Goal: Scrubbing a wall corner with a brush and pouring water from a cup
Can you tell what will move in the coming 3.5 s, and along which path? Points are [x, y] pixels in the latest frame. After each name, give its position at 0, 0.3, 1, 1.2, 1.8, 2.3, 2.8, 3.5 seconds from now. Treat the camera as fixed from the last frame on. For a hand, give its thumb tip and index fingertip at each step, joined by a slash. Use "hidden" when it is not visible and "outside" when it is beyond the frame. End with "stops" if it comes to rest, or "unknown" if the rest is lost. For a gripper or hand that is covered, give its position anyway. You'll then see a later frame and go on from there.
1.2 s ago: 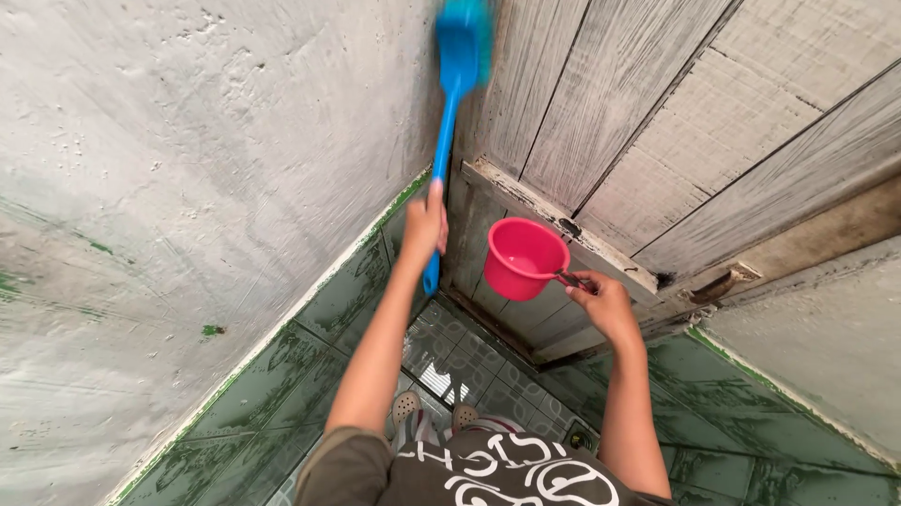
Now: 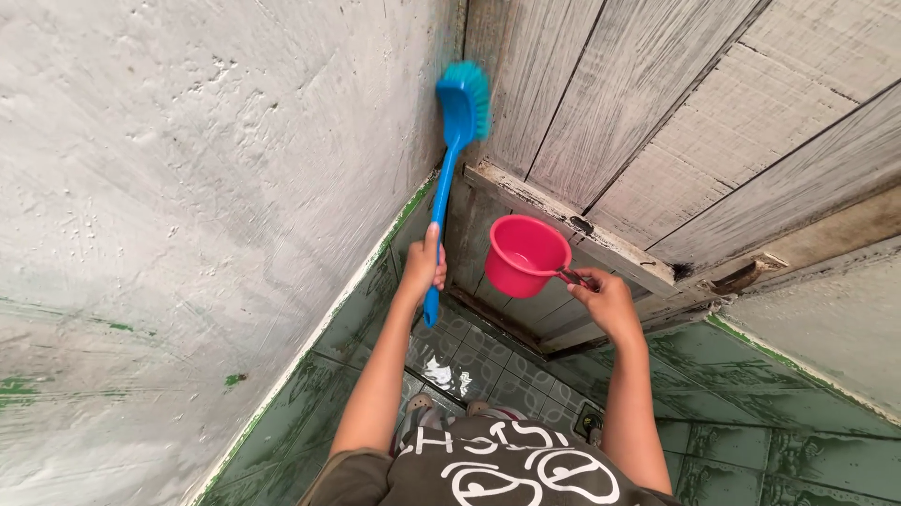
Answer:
blue long-handled scrub brush: [445, 183] [447, 109] [442, 116] [442, 124] [437, 128] [434, 226] [437, 242] [451, 273]
pink plastic water dipper: [527, 256] [523, 252] [534, 253] [539, 258] [544, 259] [539, 265] [544, 274] [565, 283]
left hand: [436, 224]/[447, 263] [435, 156]/[448, 201] [428, 162]/[442, 204] [430, 169]/[442, 211] [426, 172]/[438, 212] [424, 258]/[429, 292] [431, 271]/[437, 306] [452, 311]/[443, 329]
right hand: [570, 287]/[572, 275] [566, 284]/[569, 270] [576, 287]/[578, 274] [581, 292]/[583, 279] [586, 293]/[591, 280] [584, 296]/[586, 282] [589, 305]/[591, 292] [611, 314]/[607, 298]

